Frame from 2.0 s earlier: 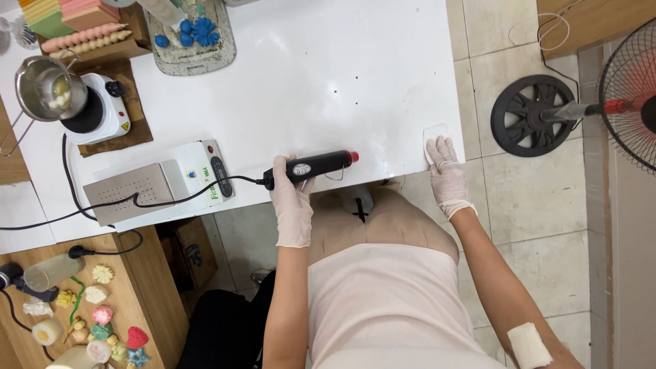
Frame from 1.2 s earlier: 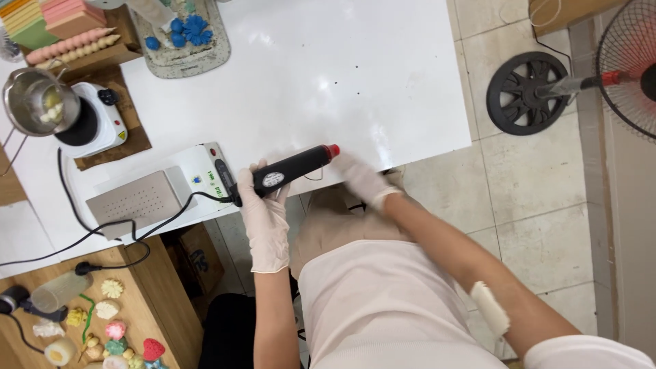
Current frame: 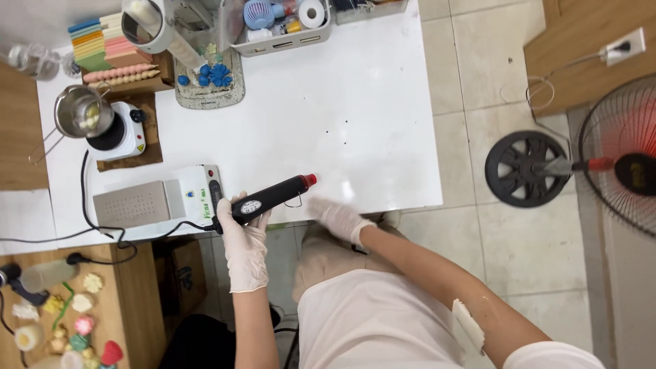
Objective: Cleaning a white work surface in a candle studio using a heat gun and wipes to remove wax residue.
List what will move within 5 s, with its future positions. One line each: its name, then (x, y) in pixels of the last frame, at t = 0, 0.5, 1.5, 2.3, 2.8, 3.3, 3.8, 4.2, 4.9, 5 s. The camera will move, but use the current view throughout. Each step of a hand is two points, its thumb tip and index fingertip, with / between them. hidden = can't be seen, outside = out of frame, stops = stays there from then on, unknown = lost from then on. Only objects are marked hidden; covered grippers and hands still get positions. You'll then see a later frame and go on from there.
black heat gun with red nozzle: (268, 200) (269, 186) (267, 144) (274, 147) (279, 148) (279, 144) (266, 136) (227, 121) (223, 103) (225, 105)
white folded wipe: hidden (401, 174) (407, 80) (410, 112) (403, 153) (357, 166) (332, 126) (342, 55) (314, 116) (324, 75)
left hand: (221, 202)/(234, 201) (228, 189)/(239, 188) (240, 136)/(251, 136) (245, 136)/(256, 139) (249, 138)/(259, 141) (249, 134)/(259, 138) (230, 129)/(244, 132) (183, 122)/(200, 123) (179, 103)/(197, 105) (181, 103)/(198, 106)
right hand: (333, 210)/(316, 198) (419, 181)/(398, 167) (415, 94)/(415, 71) (427, 134)/(411, 107) (421, 165)/(411, 142) (372, 186)/(354, 164) (343, 148)/(329, 128) (348, 74)/(334, 53) (329, 132)/(308, 115) (331, 91)/(317, 70)

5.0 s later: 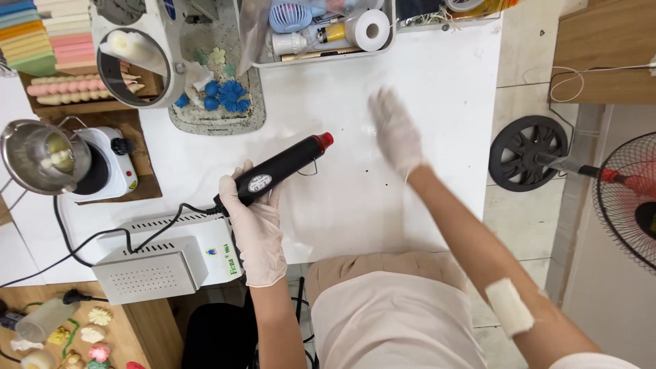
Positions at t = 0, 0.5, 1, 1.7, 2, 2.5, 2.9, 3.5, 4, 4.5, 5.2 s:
black heat gun with red nozzle: (276, 170) (283, 172) (290, 175) (306, 154) (323, 123) (292, 128) (269, 208) (301, 232) (311, 247) (290, 253) (327, 191)
white folded wipe: (381, 103) (442, 55) (401, 53) (481, 88) (460, 117) (340, 180) (403, 89) (422, 119) (444, 178) (455, 218) (444, 234)
left hand: (222, 179)/(237, 170) (228, 180)/(243, 171) (236, 182)/(250, 174) (256, 165)/(271, 157) (275, 131)/(289, 125) (245, 130)/(259, 122) (233, 200)/(237, 193) (273, 224)/(276, 215) (272, 242)/(279, 228) (249, 256)/(259, 238) (291, 184)/(299, 170)
right hand: (388, 124)/(373, 96) (441, 79)/(429, 45) (410, 76)/(394, 46) (474, 118)/(471, 78) (455, 148)/(450, 112) (365, 190)/(338, 179) (411, 126)/(393, 94) (425, 155)/(410, 128) (447, 179)/(445, 157) (453, 247)/(448, 215) (444, 258)/(436, 230)

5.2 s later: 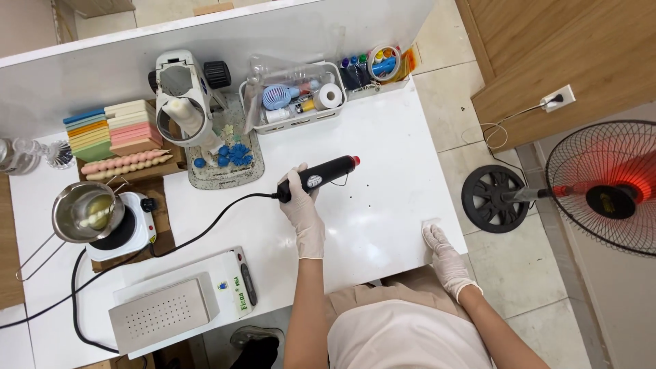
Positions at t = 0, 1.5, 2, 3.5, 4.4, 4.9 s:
black heat gun with red nozzle: (320, 176) (319, 184) (313, 170) (310, 162) stops
white folded wipe: (432, 231) hidden (427, 150) (418, 194) (417, 202) (412, 203)
left hand: (293, 171)/(297, 167) (289, 184)/(294, 181) (279, 171)/(287, 168) (276, 159)/(282, 160) (271, 166)/(283, 165) (272, 166)/(282, 164)

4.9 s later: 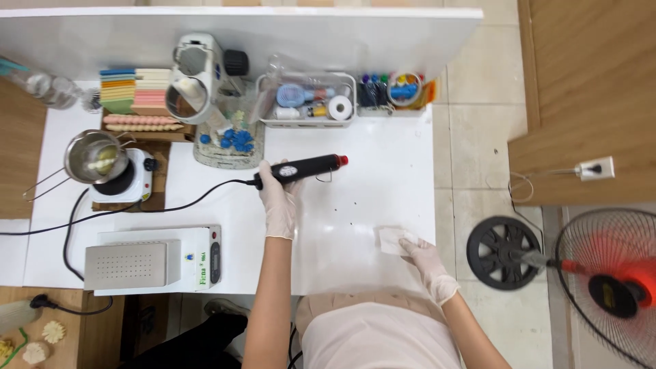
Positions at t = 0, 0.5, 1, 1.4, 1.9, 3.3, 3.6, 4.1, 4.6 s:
black heat gun with red nozzle: (301, 169) (296, 169) (298, 175) (297, 181) (302, 186) (302, 187) (299, 186) (307, 181) (308, 171)
white folded wipe: (396, 241) (403, 258) (415, 257) (413, 249) (394, 237) (398, 239) (394, 240) (395, 242) (391, 225)
left hand: (262, 163)/(276, 164) (258, 163)/(270, 164) (259, 168)/(272, 172) (256, 176)/(273, 177) (260, 181)/(277, 182) (256, 182)/(275, 184) (256, 180)/(273, 182) (265, 173)/(283, 175) (271, 160)/(284, 165)
right hand: (402, 241)/(399, 238) (412, 255)/(411, 252) (427, 256)/(425, 253) (408, 253)/(405, 247) (399, 247)/(389, 228) (406, 250)/(393, 231) (402, 255)/(390, 233) (401, 256)/(391, 233) (396, 241)/(386, 216)

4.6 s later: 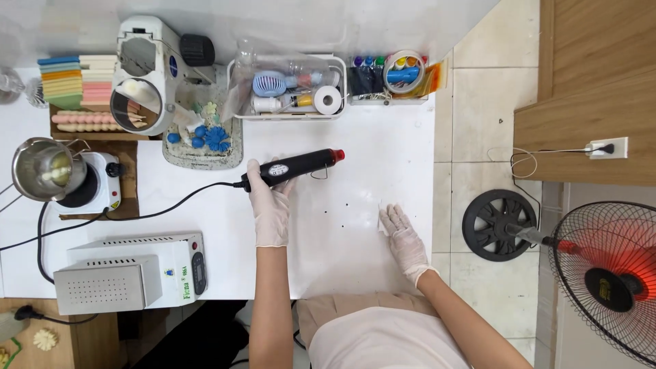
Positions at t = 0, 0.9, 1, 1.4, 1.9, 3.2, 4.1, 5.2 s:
black heat gun with red nozzle: (293, 168) (286, 157) (283, 157) (283, 163) (283, 162) (276, 174) (278, 175) (280, 181)
white folded wipe: (387, 218) (379, 156) (379, 180) (380, 124) (365, 132) (383, 128) (404, 155) (405, 148)
left hand: (250, 162)/(267, 162) (239, 154)/(258, 155) (237, 154)/(257, 155) (235, 158)/(255, 159) (230, 159)/(254, 161) (222, 171)/(245, 171) (221, 173)/(246, 174) (225, 179)/(249, 180)
right hand: (392, 235)/(381, 210) (377, 174)/(376, 153) (379, 192)/(375, 171) (376, 143)/(375, 119) (368, 153)/(361, 129) (382, 147)/(376, 124) (394, 167)/(398, 144) (395, 159)/(400, 139)

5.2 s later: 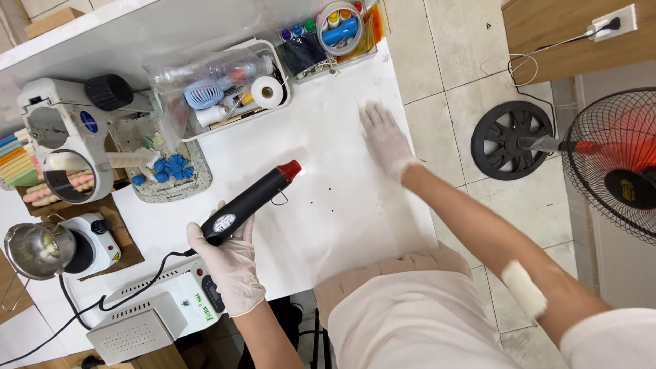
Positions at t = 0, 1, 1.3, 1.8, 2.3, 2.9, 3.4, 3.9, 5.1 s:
black heat gun with red nozzle: (247, 204) (247, 203) (249, 205) (245, 211) (246, 208) (254, 224) (256, 237) (258, 236) (266, 228)
white folded wipe: (372, 116) (399, 128) (397, 116) (394, 98) (403, 131) (389, 170) (396, 195) (390, 207) (405, 199)
left hand: (187, 227)/(216, 213) (186, 226)/(215, 214) (186, 228)/(215, 214) (183, 231)/(212, 216) (182, 232)/(215, 217) (189, 253)/(219, 234) (190, 266)/(220, 244) (193, 260)/(223, 242) (201, 245)/(229, 230)
right hand: (365, 131)/(364, 108) (394, 147)/(390, 122) (387, 139)/(387, 114) (394, 110)/(391, 83) (420, 134)/(409, 122) (402, 167)/(400, 165) (392, 199)/(398, 178) (394, 209)/(395, 201) (407, 205)/(412, 191)

